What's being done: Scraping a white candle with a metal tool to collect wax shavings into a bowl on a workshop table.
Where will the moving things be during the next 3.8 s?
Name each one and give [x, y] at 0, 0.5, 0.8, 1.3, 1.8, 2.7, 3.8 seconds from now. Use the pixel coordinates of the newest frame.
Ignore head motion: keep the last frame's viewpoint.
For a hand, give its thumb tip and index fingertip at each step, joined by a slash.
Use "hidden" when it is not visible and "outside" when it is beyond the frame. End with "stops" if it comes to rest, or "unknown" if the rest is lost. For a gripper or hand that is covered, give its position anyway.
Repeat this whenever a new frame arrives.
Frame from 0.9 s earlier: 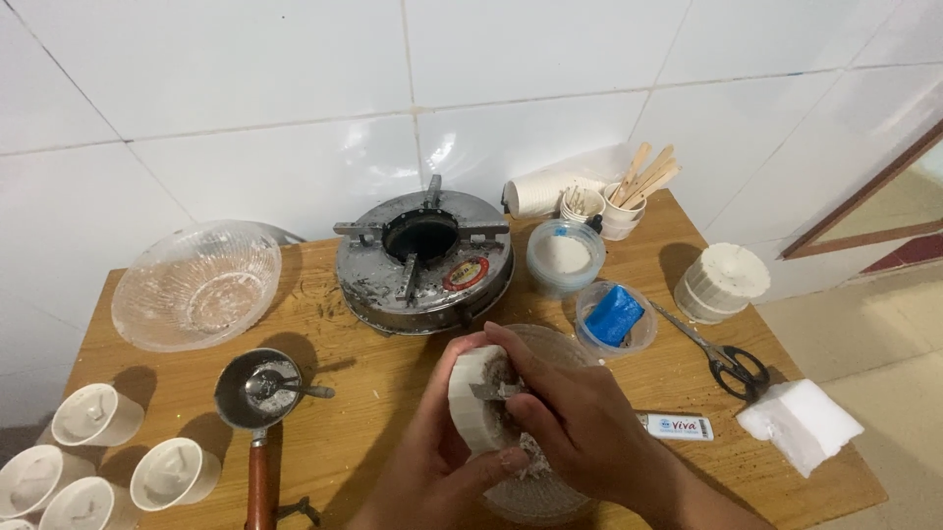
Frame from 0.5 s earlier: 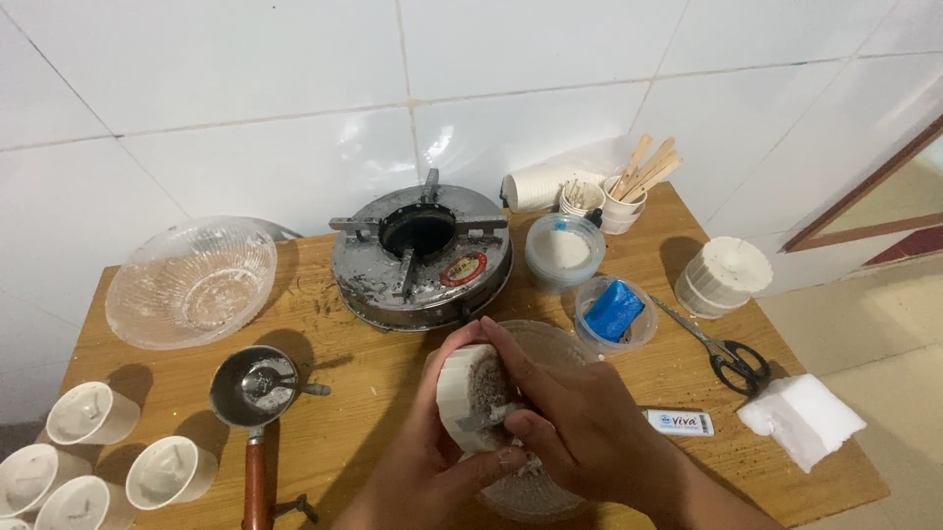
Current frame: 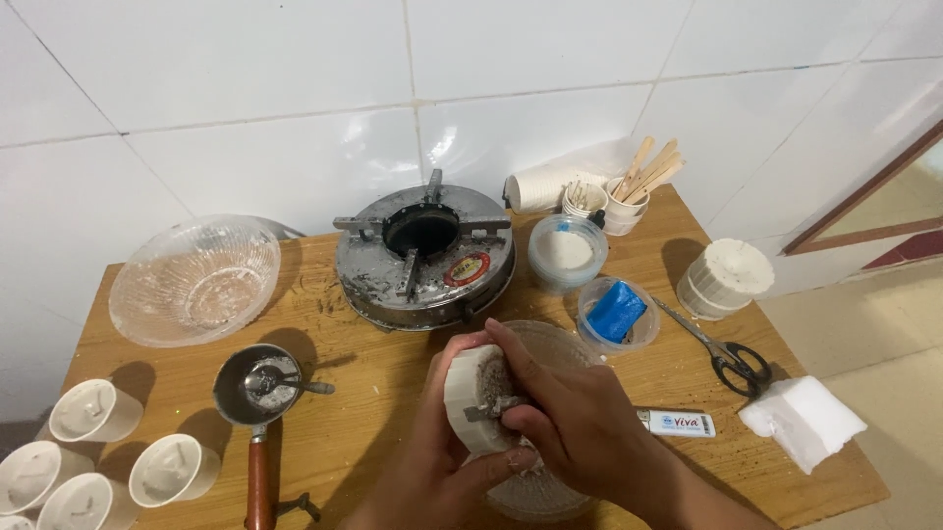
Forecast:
flat metal scraping blade: [494, 409] [493, 413] [496, 414] [500, 411] [498, 425] [495, 409] [500, 382]
right hand: [511, 409]/[495, 323] [514, 409]/[494, 321] [518, 413]/[494, 325] [521, 408]/[497, 323] [519, 416]/[501, 323] [516, 410]/[499, 324] [520, 393]/[500, 320]

